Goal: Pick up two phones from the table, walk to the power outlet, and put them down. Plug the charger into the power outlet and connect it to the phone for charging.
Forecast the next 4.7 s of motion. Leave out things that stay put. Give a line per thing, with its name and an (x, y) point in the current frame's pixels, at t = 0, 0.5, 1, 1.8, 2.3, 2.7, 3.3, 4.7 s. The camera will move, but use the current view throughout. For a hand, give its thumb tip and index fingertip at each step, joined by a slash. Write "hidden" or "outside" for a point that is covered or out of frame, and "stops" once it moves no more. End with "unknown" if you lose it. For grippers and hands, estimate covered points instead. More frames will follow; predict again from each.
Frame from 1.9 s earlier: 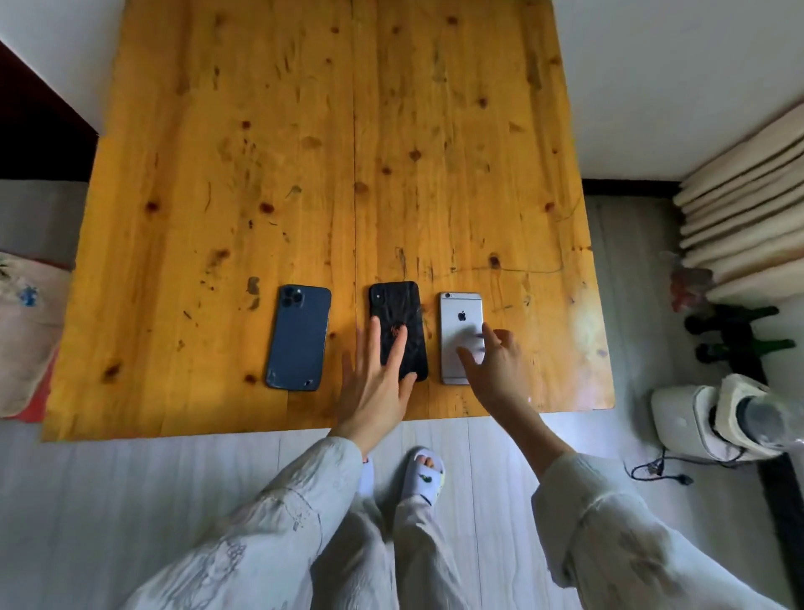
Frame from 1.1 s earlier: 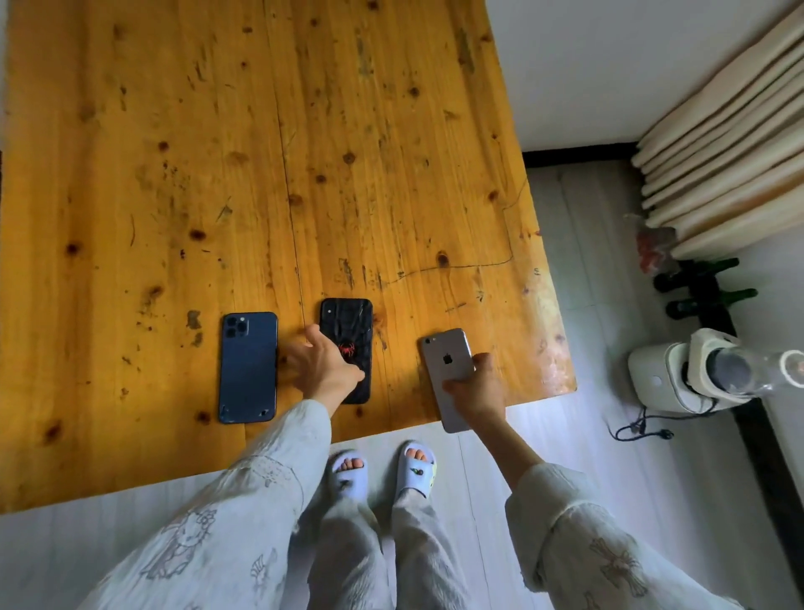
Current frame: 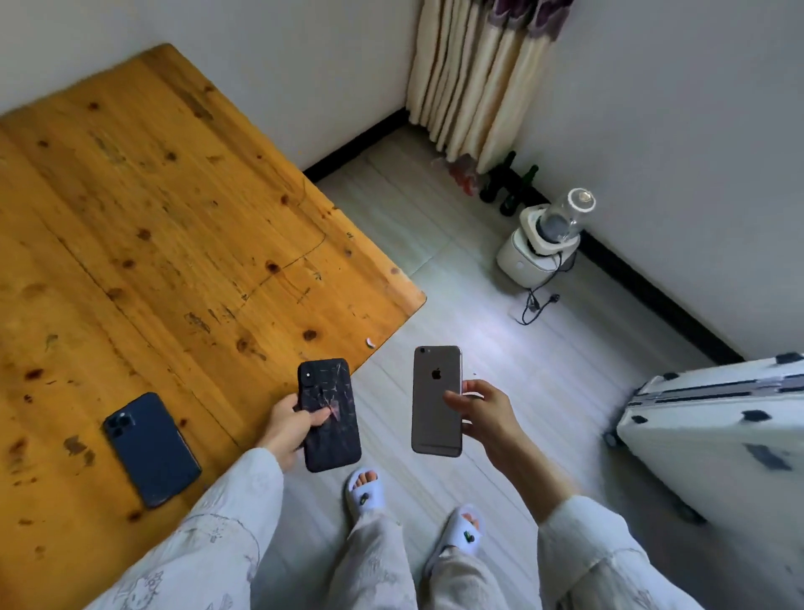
black phone with red emblem: (329, 414) (690, 573) outside outside hidden hidden outside outside
silver iPhone: (437, 400) outside outside hidden hidden hidden hidden outside
left hand: (328, 412)/(324, 398) (696, 578)/(693, 552) outside outside unknown
right hand: (447, 395)/(456, 395) outside outside unknown

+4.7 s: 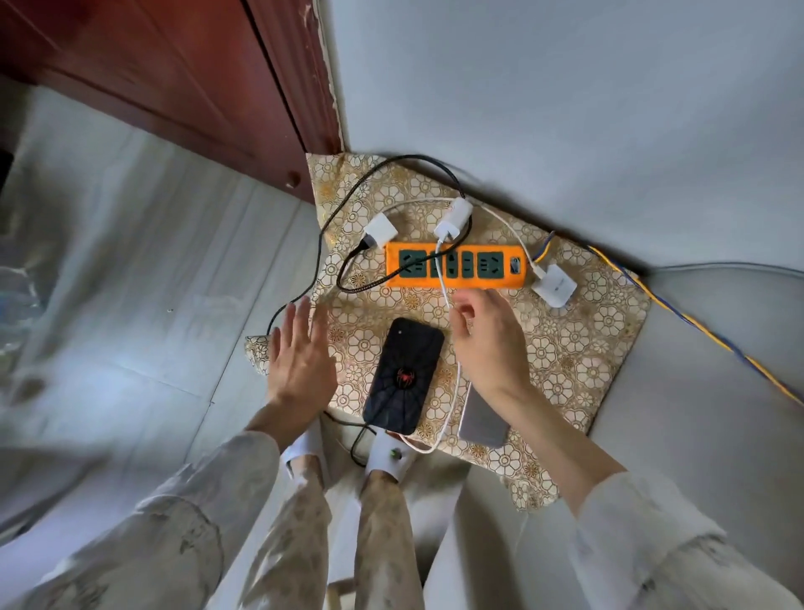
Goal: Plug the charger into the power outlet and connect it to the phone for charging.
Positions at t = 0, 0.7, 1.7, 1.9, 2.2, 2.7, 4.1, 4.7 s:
small white charger plug: (381, 229) (381, 229) (430, 240) (433, 255) (437, 259) (429, 260) (417, 264) (422, 260)
black multi-head charging cable: (322, 239) (322, 239) (322, 239) (322, 239) (322, 239) (322, 239) (322, 239) (338, 241)
left hand: (325, 355)/(318, 292) (352, 359)/(319, 290) (334, 356)/(318, 289) stops
right hand: (452, 308)/(455, 296) (380, 280)/(404, 268) (442, 234)/(442, 235) (428, 252)/(441, 245) (430, 245)/(456, 243) (422, 244)/(449, 245) (418, 248)/(418, 251) (449, 194)/(475, 223)

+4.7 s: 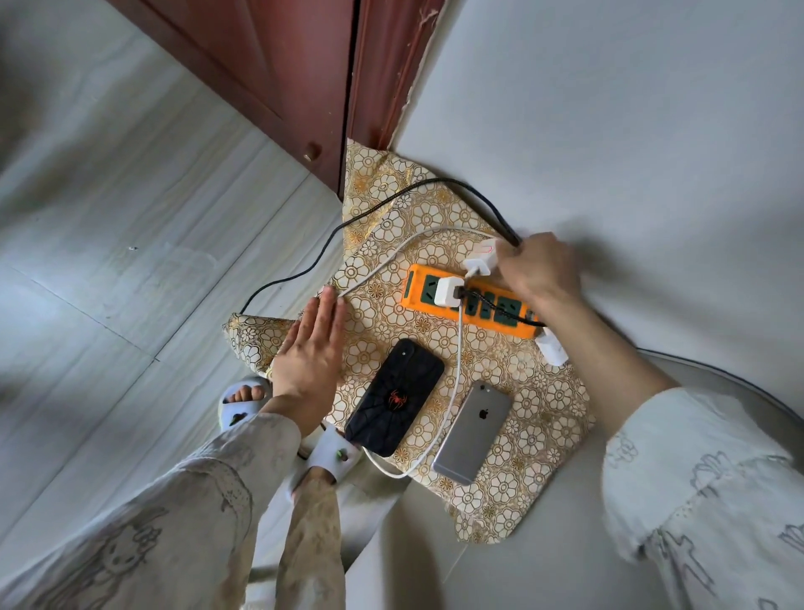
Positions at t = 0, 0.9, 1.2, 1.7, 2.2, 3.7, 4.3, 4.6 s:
black multi-head charging cable: (339, 228) (344, 203) (356, 198) (401, 285) (448, 275) (327, 398) (327, 413) (335, 380)
left hand: (334, 362)/(333, 290) (344, 365)/(338, 290) (358, 318)/(368, 256) (389, 285)/(382, 285) (494, 333)/(501, 358) (239, 401)/(252, 384) (208, 485)/(214, 481) outside
right hand: (496, 236)/(510, 271) (542, 299)/(524, 283) (512, 305)/(496, 296) (591, 320)/(579, 345) (444, 445)/(451, 377) (442, 455)/(420, 473) (463, 506)/(433, 509) outside/(404, 609)

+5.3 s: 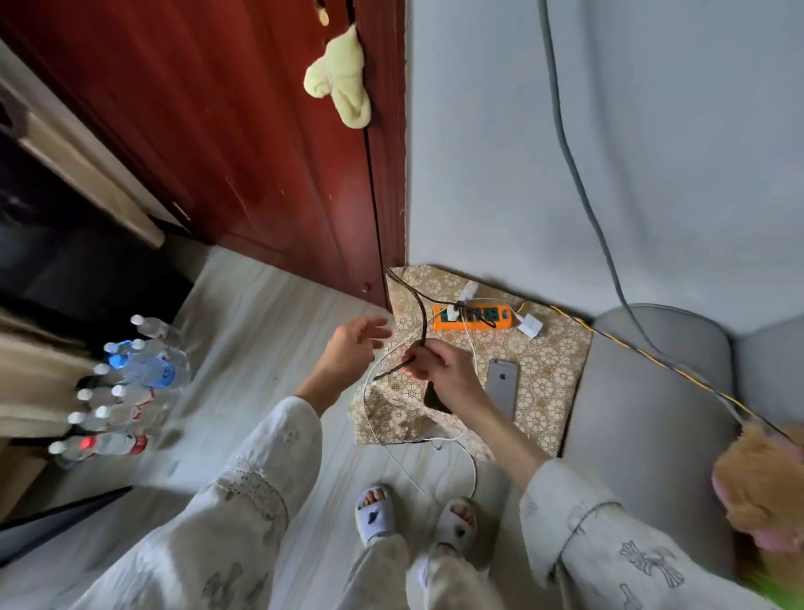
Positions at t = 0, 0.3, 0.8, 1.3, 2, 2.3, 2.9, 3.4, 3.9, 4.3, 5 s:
black multi-head charging cable: (422, 330) (416, 324) (402, 304) (467, 172) (447, 234) (442, 219) (438, 214) (445, 302) (440, 429) (447, 376) (363, 406)
left hand: (363, 341)/(384, 323) (399, 369)/(407, 367) (397, 261)/(413, 284) (388, 49)/(432, 68) (421, 339)/(436, 308) (424, 290)/(420, 284) (331, 119)/(362, 135) (340, 272)/(363, 297) (361, 308)/(365, 350) (429, 271)/(449, 286) (366, 377)/(376, 393)
right hand: (417, 349)/(405, 357) (436, 299)/(421, 306) (436, 343)/(420, 322) (403, 340)/(405, 303) (477, 177)/(457, 198) (496, 139)/(477, 166) (470, 339)/(467, 359) (545, 305)/(538, 301) (521, 314)/(507, 310) (440, 381)/(429, 372) (459, 390)/(454, 393)

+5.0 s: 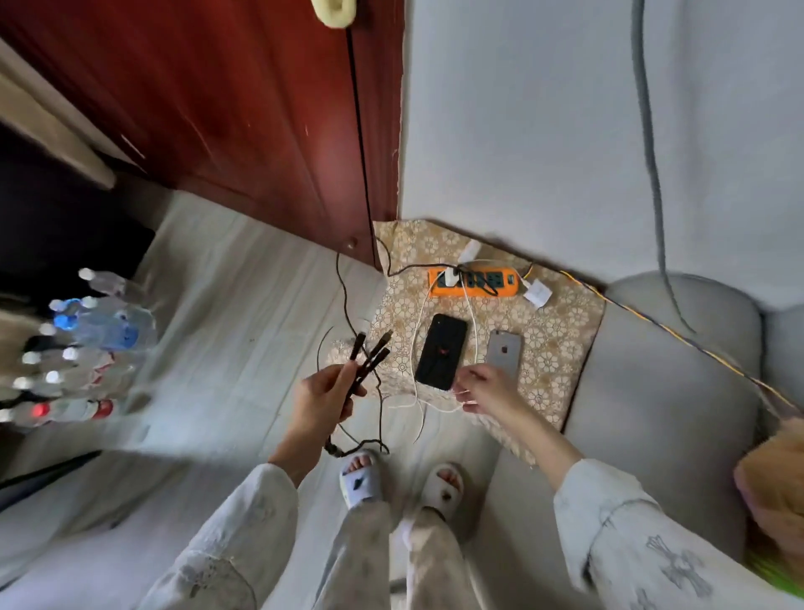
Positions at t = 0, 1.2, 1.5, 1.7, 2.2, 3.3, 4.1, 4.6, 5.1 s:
black phone with red emblem: (441, 352) (439, 352) (433, 355) (431, 358) (432, 365) (439, 360) (375, 341) (399, 335) (394, 329)
black multi-head charging cable: (345, 396) (335, 398) (355, 402) (355, 403) (328, 412) (366, 431) (360, 405) (335, 374) (335, 374)
left hand: (349, 361)/(362, 381) (371, 382)/(377, 370) (386, 383)/(389, 381) (386, 382)/(388, 381) (387, 383)/(388, 382) (375, 420)/(372, 423) (356, 362)/(360, 354) (376, 345)/(378, 342) (379, 341)/(366, 331)
right hand: (460, 374)/(454, 375) (431, 335)/(431, 355) (430, 334)/(421, 361) (422, 337)/(422, 359) (416, 348)/(423, 362) (418, 355)/(437, 361) (442, 289)/(457, 294) (446, 276)/(456, 278) (424, 291)/(422, 293)

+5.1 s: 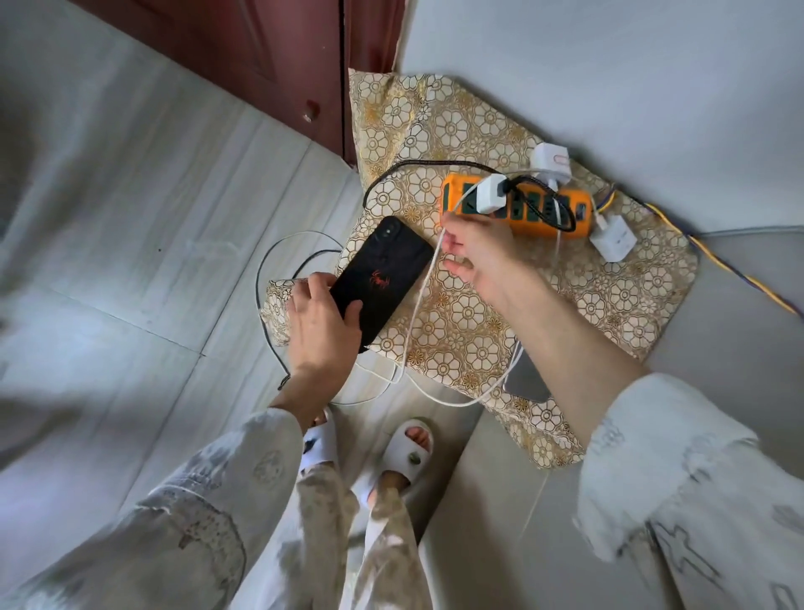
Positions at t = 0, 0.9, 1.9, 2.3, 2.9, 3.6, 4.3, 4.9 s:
large white square charger: (613, 238) (613, 238) (613, 238) (613, 238) (613, 238) (613, 238) (726, 249) outside
white charging cable: (436, 252) (436, 252) (436, 252) (436, 252) (435, 200) (435, 194) (519, 145) outside
left hand: (352, 299)/(330, 278) (390, 299)/(357, 241) (388, 298)/(354, 240) (400, 329)/(384, 306) (436, 260)/(420, 232) (461, 253)/(448, 262) (522, 235)/(504, 140) unknown
right hand: (441, 219)/(439, 224) (486, 179)/(489, 208) (483, 186)/(485, 212) (477, 284)/(466, 289) (592, 172)/(584, 173) (603, 146)/(588, 159) (797, 129)/(782, 139) unknown

